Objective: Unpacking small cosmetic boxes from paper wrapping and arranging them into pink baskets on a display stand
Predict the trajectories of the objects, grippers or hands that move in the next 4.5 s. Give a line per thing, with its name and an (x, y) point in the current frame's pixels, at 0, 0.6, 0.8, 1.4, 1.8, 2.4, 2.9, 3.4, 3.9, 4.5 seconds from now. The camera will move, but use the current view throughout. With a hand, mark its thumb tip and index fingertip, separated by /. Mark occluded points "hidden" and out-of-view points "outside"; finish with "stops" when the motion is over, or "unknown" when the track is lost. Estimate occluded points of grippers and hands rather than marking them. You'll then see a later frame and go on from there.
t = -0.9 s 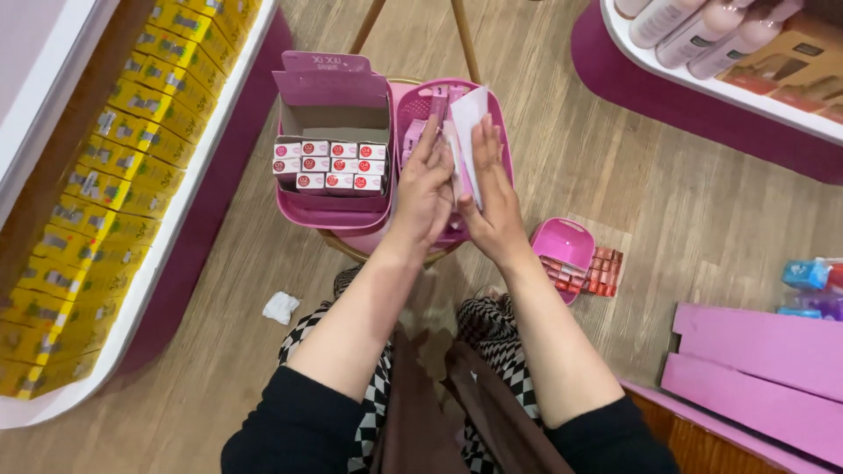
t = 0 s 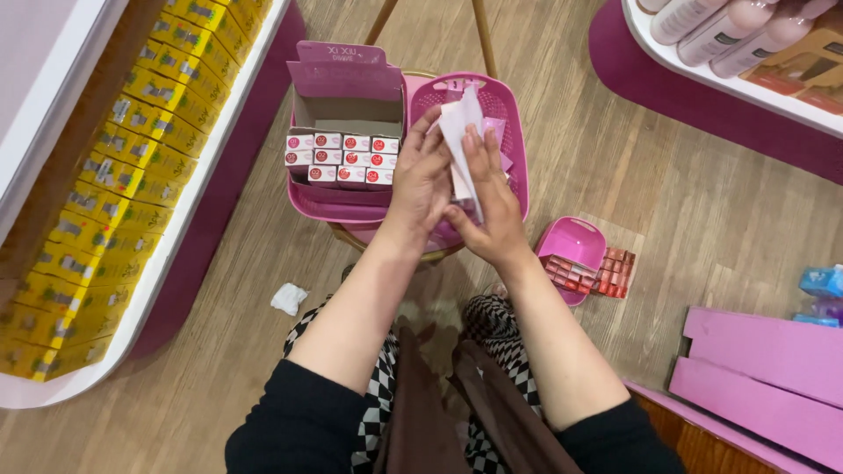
white tissue: (460, 134) (448, 147) (492, 121) (477, 161) (490, 124) (455, 140) (423, 163) (402, 140) (384, 119) (518, 174)
small pink cosmetic box: (442, 132) (426, 125) (475, 157) (430, 133) (435, 143) (449, 171) (409, 111) (307, 123) stops
left hand: (454, 140)/(439, 107) (438, 130)/(420, 115) (485, 151)/(473, 132) (405, 119)/(399, 93) (427, 134)/(408, 129) (429, 136)/(439, 142) (295, 103)/(293, 94) (285, 113)/(297, 118) (290, 105)/(287, 97) (480, 212)/(493, 187)
right hand: (439, 210)/(465, 138) (439, 208)/(454, 148) (460, 199)/(503, 129) (491, 174)/(494, 160) (473, 169)/(491, 141) (450, 180)/(483, 133) (425, 132)/(444, 102) (306, 125)/(307, 117) (400, 129)/(383, 104) (534, 177)/(532, 154)

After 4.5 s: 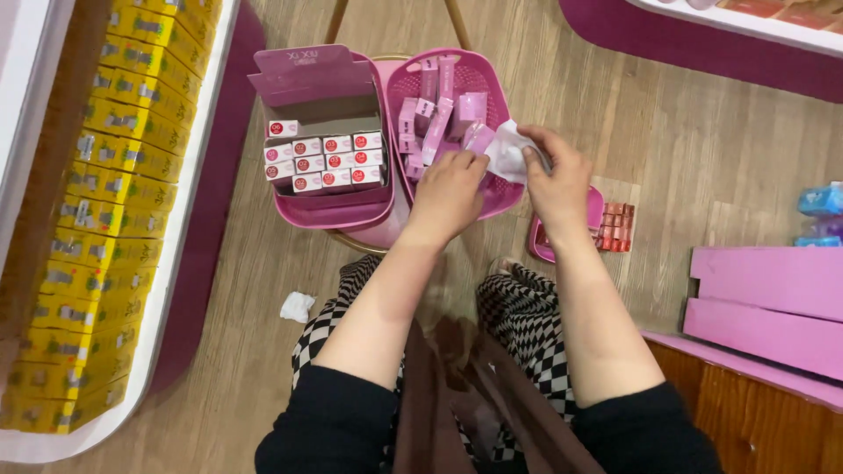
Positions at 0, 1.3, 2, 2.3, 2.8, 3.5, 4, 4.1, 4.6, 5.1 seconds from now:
white tissue: (508, 150) (520, 135) (507, 117) (464, 189) (489, 96) (436, 186) (338, 130) (304, 91) (268, 90) (434, 115)
small pink cosmetic box: hidden (497, 133) (472, 125) (475, 127) (478, 140) (397, 119) (163, 126) (114, 107) (214, 137) hidden
left hand: (475, 195)/(484, 167) (494, 165)/(489, 120) (480, 158)/(446, 113) (490, 160)/(466, 113) (491, 163)/(474, 119) (437, 136)/(407, 99) (308, 127)/(267, 92) (243, 124)/(230, 118) (270, 147)/(267, 135) (327, 123)/(326, 111)
right hand: (525, 151)/(520, 128) (557, 145)/(559, 80) (527, 126)/(541, 99) (485, 155)/(494, 124) (514, 137)/(518, 103) (444, 164)/(444, 134) (335, 89)/(344, 61) (290, 82)/(302, 54) (299, 116)/(276, 110) (455, 114)/(449, 101)

